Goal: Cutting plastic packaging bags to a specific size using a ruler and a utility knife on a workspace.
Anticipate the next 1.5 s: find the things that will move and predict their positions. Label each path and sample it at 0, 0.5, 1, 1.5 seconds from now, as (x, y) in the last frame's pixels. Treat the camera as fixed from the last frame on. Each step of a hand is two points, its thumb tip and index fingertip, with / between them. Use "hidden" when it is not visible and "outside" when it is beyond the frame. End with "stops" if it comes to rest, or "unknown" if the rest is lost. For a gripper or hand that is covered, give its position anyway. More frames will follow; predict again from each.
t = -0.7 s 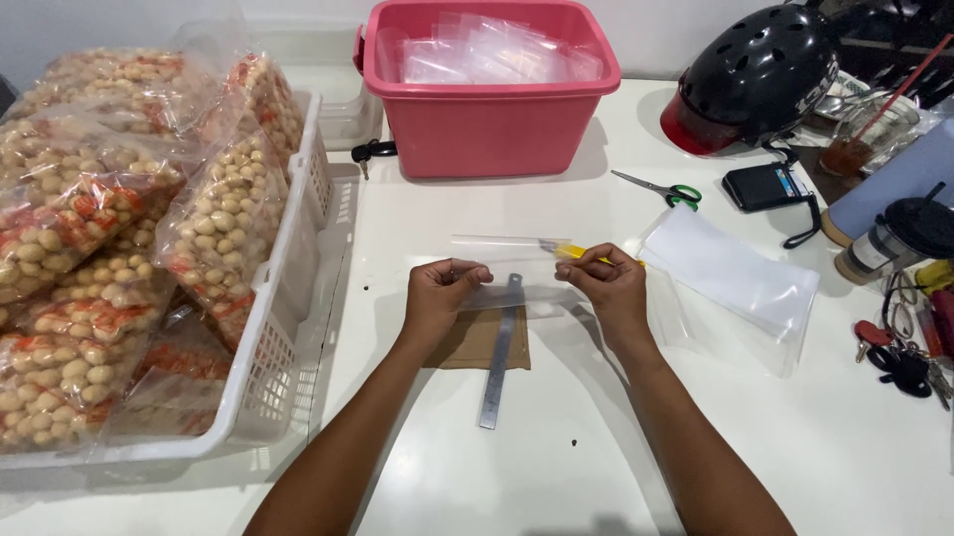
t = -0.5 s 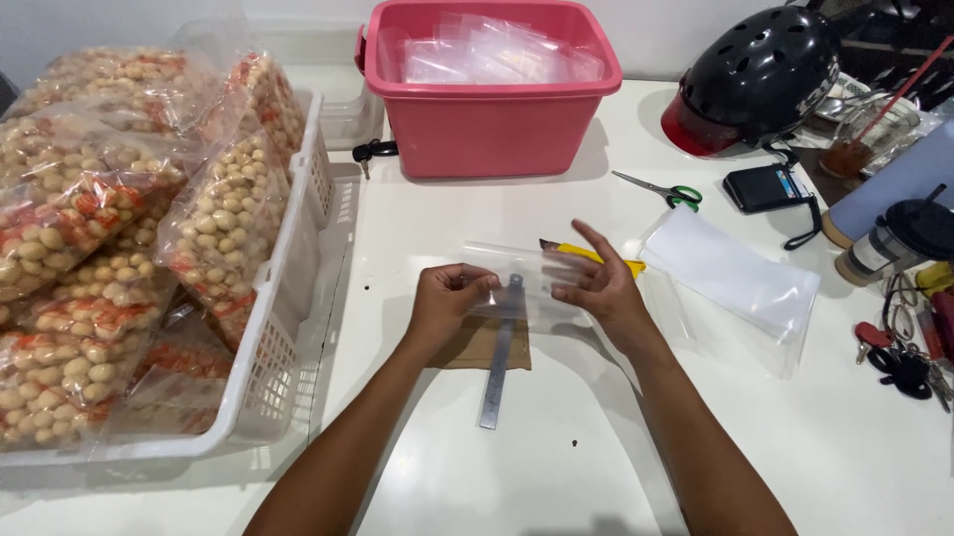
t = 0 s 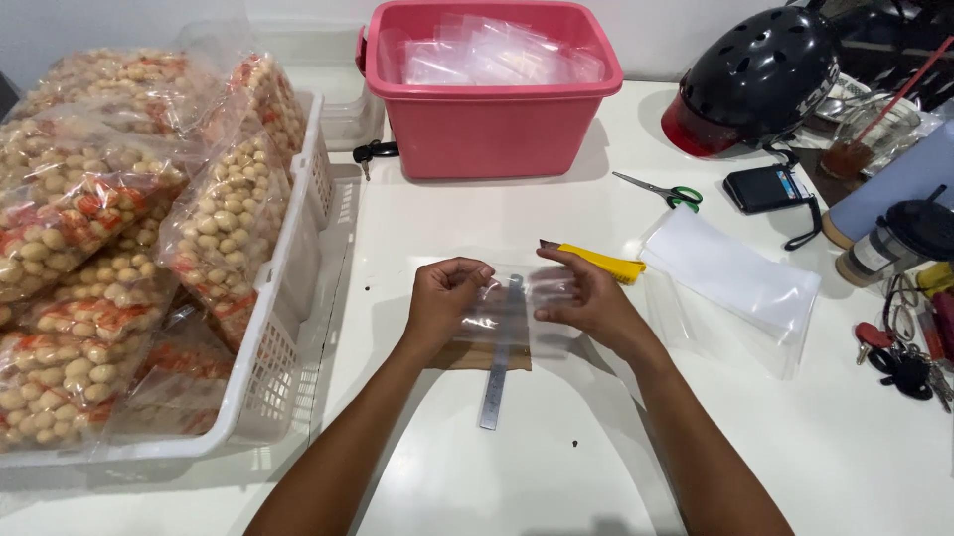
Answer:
clear plastic bag: (516, 305) (512, 331) (507, 303) (528, 280)
left hand: (495, 272)/(499, 274) (502, 283)/(506, 281) (479, 262)/(485, 262) (489, 272)/(493, 266)
right hand: (532, 317)/(539, 248) (555, 305)/(549, 292) (534, 300)/(533, 282) (576, 255)/(606, 218)

